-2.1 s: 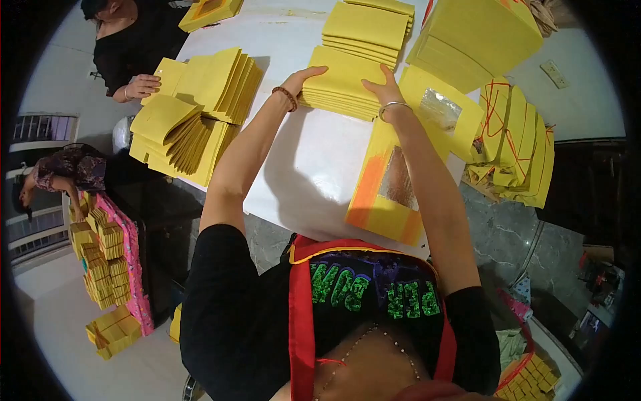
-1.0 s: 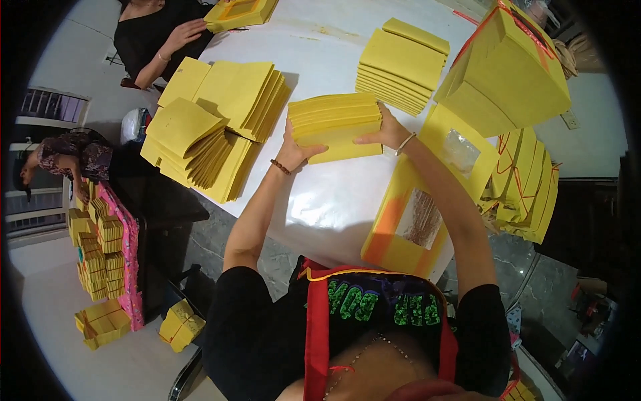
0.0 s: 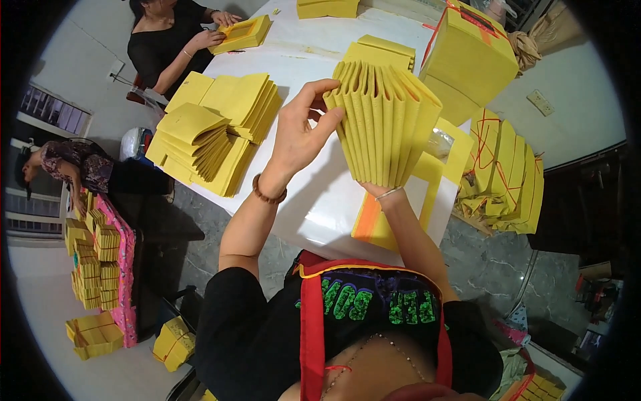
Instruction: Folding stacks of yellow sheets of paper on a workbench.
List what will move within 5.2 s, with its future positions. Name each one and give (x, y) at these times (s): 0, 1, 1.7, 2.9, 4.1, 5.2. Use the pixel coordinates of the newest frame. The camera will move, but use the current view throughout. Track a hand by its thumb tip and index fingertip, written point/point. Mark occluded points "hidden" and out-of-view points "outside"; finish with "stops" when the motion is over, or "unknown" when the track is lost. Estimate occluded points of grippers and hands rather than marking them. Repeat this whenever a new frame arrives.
stack of folded yellow paper: (384, 120) (381, 130) (377, 130) (339, 114) (355, 106) (360, 102)
left hand: (340, 111)/(336, 84) (343, 108)/(337, 93) (358, 111)/(336, 93) (292, 106)/(304, 108) (327, 91)/(333, 95) (361, 122)/(367, 106)
right hand: (390, 134)/(370, 119) (395, 139)/(371, 125) (394, 137)/(369, 124) (358, 105)/(357, 100) (369, 97)/(366, 103) (367, 115)/(380, 102)

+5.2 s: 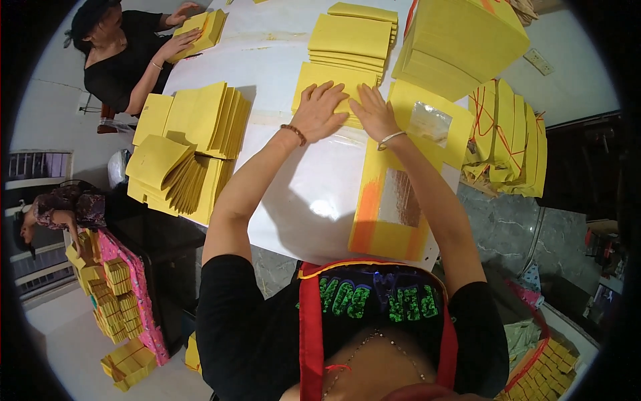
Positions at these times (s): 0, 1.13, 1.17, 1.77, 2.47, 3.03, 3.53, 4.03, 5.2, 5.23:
left hand: (344, 114)/(348, 93) (337, 101)/(335, 80) (334, 99)/(332, 78) (331, 89)/(332, 70) unknown
right hand: (349, 104)/(362, 85) (340, 118)/(352, 89) (339, 117)/(351, 88) (339, 118)/(351, 91) (337, 121)/(349, 93) (338, 120)/(350, 93) (338, 121)/(349, 93) (337, 120)/(348, 93) (342, 113)/(350, 86) (345, 111)/(351, 84)

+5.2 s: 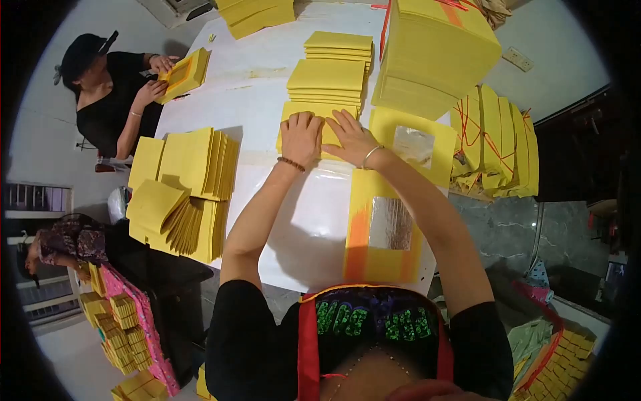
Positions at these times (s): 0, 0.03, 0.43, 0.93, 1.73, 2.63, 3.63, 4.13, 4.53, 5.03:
pile of yellow sheets with silver foil and orange stripes: (387, 227) (387, 227) (387, 227) (384, 232) (387, 263) stops
left hand: (318, 128)/(319, 121) (319, 128)/(319, 121) (324, 155)/(327, 144) (336, 224)/(342, 202) (358, 276)/(366, 265) (360, 270)/(359, 264) (359, 252)/(358, 250) (360, 246)/(357, 245) (362, 245)/(359, 244) (347, 243)/(365, 232)
right hand: (325, 148)/(329, 119) (326, 146)/(330, 117) (436, 200)/(437, 181) (418, 230)/(422, 209) (410, 250)/(407, 243) (410, 261)/(402, 248) (408, 261)/(404, 248) (408, 262)/(411, 236) (408, 266)/(413, 237) (406, 259)/(410, 243)

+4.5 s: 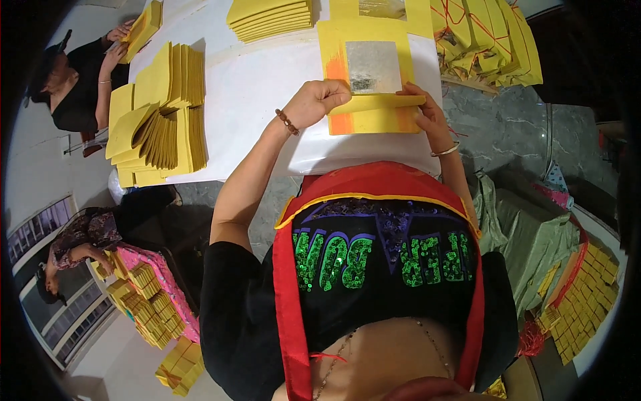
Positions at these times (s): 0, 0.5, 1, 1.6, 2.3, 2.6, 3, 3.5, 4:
thin bundle of yellow foil-printed sheets: (369, 72) (371, 75) (373, 94) (371, 76) (371, 79) (368, 78) (368, 77) (368, 75) (369, 71)
left hand: (347, 98)/(345, 101) (332, 104)/(347, 84) (341, 124)/(345, 110) (339, 97)/(335, 99) (334, 103)/(331, 106) (334, 100)/(328, 97) (331, 97)/(319, 83) (388, 116)/(386, 77) (385, 112)/(379, 72)
right hand: (408, 118)/(407, 86) (405, 113)/(404, 92) (407, 126)/(399, 115) (403, 100)/(405, 85) (404, 106)/(406, 93) (404, 99)/(405, 90) (401, 96)/(403, 88) (402, 98)/(403, 87) (385, 99)/(388, 70)

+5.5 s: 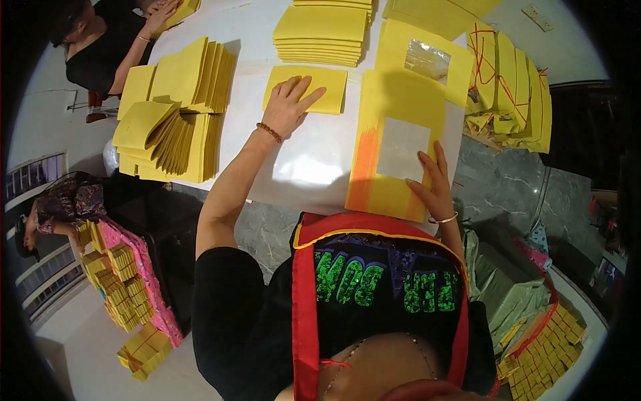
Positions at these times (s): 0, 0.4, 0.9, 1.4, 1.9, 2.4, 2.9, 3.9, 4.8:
pile of yellow sheets with silver foil and orange stripes: (397, 148) (397, 148) (397, 148) (395, 148) (395, 149) (401, 146) (399, 135) stops
left hand: (302, 109)/(323, 89) (319, 114)/(321, 93) (323, 106)/(322, 92) (360, 164)/(345, 136) (349, 202)/(334, 170) (352, 194)/(347, 164) (352, 183)/(355, 166) (354, 183)/(358, 169) (343, 115)/(348, 103)
right hand: (412, 183)/(420, 154) (409, 187)/(419, 157) (407, 180)/(421, 151) (417, 173)/(433, 146) (427, 206)/(441, 186) (423, 214)/(440, 189) (428, 196)/(438, 175) (427, 193)/(434, 174) (452, 145)/(443, 129)

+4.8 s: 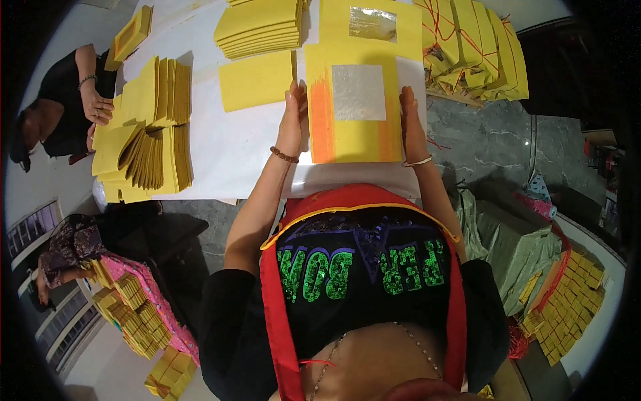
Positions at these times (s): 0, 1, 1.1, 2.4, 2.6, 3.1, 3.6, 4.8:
left hand: (292, 93)/(300, 83) (329, 151)/(326, 124) (333, 158)/(333, 132) (329, 136)/(328, 136) (328, 128)/(324, 131) (330, 138)/(330, 135) (337, 164)/(353, 143) (338, 164)/(343, 143)
right hand: (414, 99)/(405, 87) (387, 137)/(384, 121) (386, 137)/(383, 121) (409, 121)/(387, 113) (397, 132)/(390, 107) (384, 139)/(384, 123) (395, 121)/(385, 118) (387, 129)/(387, 119)

